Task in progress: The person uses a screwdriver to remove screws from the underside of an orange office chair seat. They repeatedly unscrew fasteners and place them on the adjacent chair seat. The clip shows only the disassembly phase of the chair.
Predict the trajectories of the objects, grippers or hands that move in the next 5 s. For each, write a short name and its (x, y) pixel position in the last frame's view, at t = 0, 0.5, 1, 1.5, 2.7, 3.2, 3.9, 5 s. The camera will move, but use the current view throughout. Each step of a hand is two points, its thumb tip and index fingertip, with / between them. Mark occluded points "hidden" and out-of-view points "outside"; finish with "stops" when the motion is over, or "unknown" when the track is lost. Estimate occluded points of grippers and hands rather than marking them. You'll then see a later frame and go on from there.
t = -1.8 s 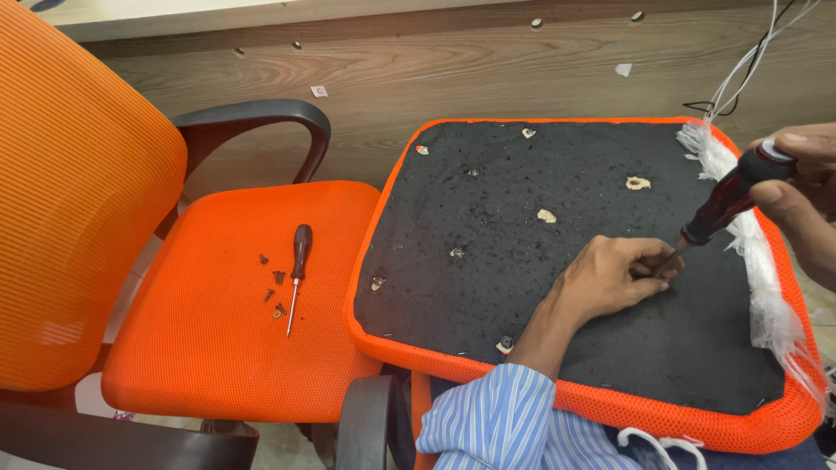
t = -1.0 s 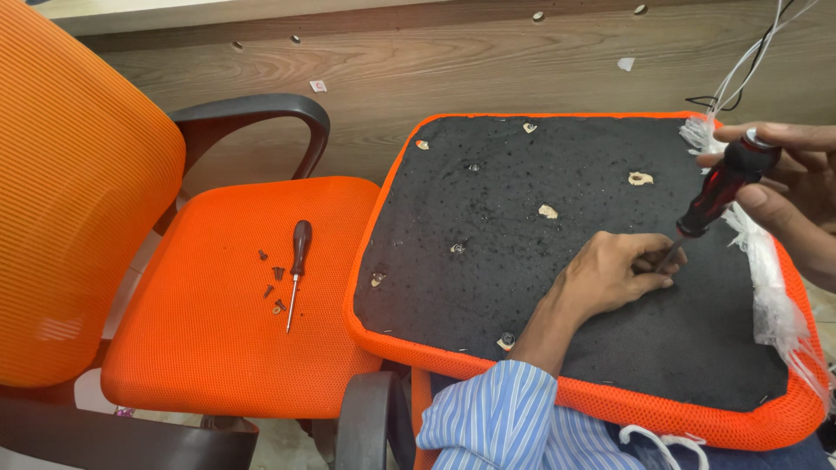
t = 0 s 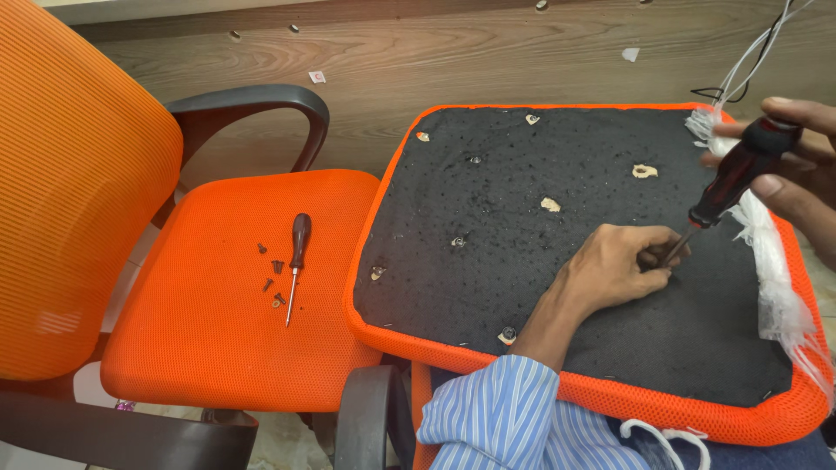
right hand: (756, 187)/(769, 113) (756, 192)/(764, 124) (746, 194)/(759, 120) (734, 197)/(763, 109) (722, 189)/(767, 100) (729, 192)/(768, 106) (719, 191)/(773, 104) (734, 195)/(784, 109)

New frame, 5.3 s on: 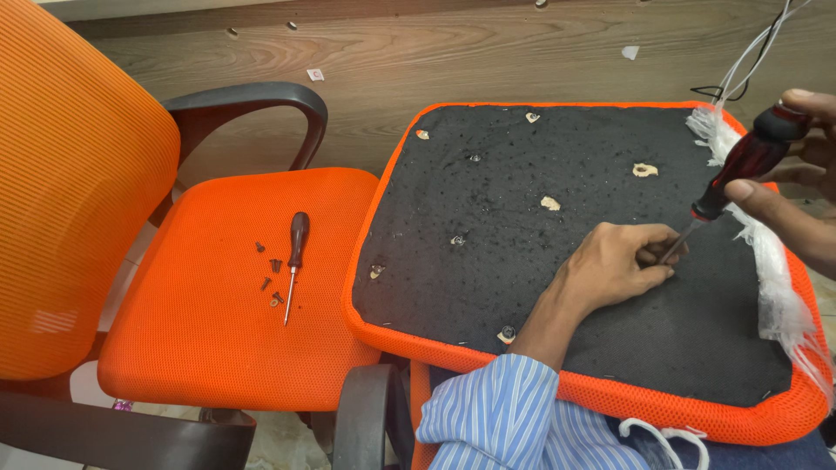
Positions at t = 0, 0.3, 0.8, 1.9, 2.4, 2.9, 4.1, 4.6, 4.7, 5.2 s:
right hand: (736, 191)/(783, 108) (722, 197)/(775, 107) (720, 202)/(758, 108) (725, 196)/(772, 108) (736, 188)/(777, 99) (738, 196)/(777, 114) (733, 190)/(772, 105) (733, 194)/(772, 107) (725, 193)/(782, 102) (738, 187)/(785, 104)

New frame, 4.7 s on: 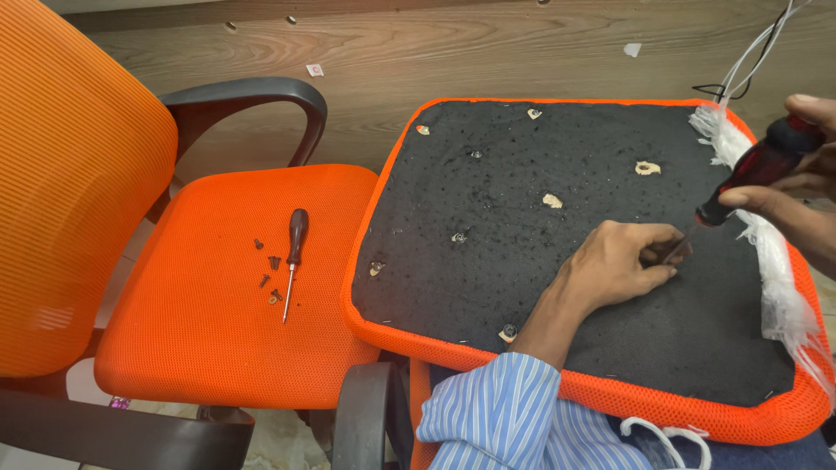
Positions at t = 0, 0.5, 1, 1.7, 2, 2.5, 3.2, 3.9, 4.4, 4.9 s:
large black and red screwdriver: (739, 188) (740, 183) (744, 181) (730, 183) (718, 195) (725, 190) (728, 188) (736, 189) (735, 184) (733, 183)
right hand: (728, 190)/(788, 98) (742, 184)/(791, 101) (754, 175)/(801, 92) (725, 193)/(789, 104) (733, 206)/(757, 132) (740, 202)/(760, 127) (743, 192)/(771, 119) (767, 172)/(790, 120) (745, 191)/(767, 110) (740, 197)/(781, 106)

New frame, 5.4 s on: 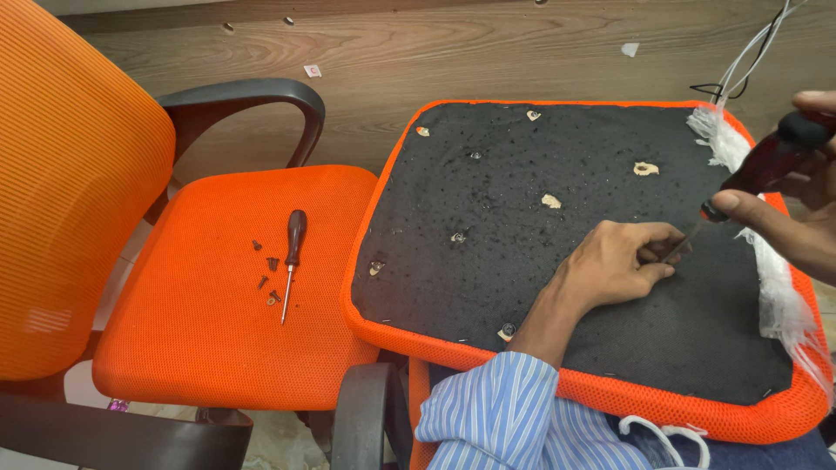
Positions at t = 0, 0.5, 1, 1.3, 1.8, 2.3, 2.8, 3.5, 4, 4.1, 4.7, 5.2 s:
large black and red screwdriver: (745, 183) (722, 196) (727, 192) (728, 185) (736, 186) (739, 187) (738, 191) (738, 182) (735, 179) (729, 180) (732, 177) (725, 184)
right hand: (721, 195)/(789, 98) (709, 204)/(769, 113) (729, 195)/(776, 118) (740, 192)/(776, 113) (729, 198)/(777, 111) (726, 190)/(780, 93) (720, 197)/(777, 99) (770, 168)/(799, 109) (762, 183)/(798, 120) (755, 185)/(786, 104) (745, 194)/(772, 110) (736, 194)/(760, 113)

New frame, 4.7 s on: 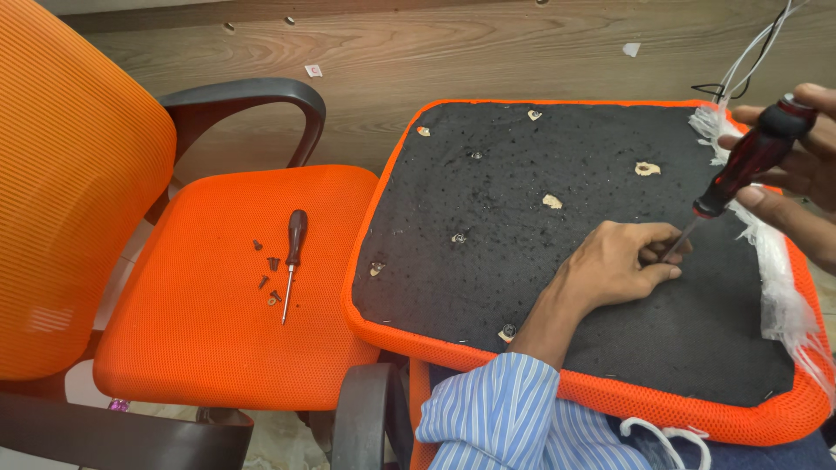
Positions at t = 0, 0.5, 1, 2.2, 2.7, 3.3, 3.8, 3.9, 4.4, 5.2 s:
right hand: (748, 192)/(775, 107) (739, 192)/(763, 111) (743, 195)/(765, 107) (781, 169)/(809, 112) (739, 194)/(775, 107) (735, 190)/(763, 112) (767, 180)/(777, 111) (767, 173)/(779, 103) (749, 180)/(779, 100) (752, 190)/(789, 122)

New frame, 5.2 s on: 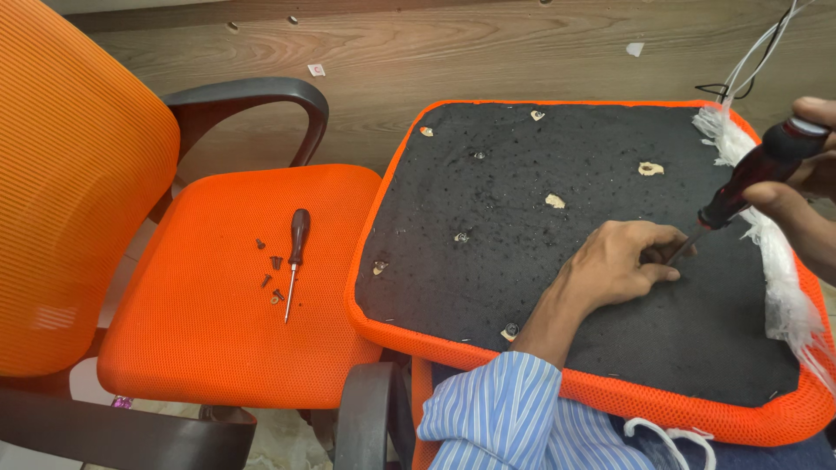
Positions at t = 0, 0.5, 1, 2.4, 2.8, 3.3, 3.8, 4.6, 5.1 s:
right hand: (756, 191)/(794, 122) (760, 174)/(801, 117) (771, 174)/(796, 112) (741, 200)/(787, 105) (739, 200)/(773, 103) (746, 186)/(782, 94) (752, 185)/(790, 98) (754, 192)/(786, 112) (749, 194)/(795, 99)

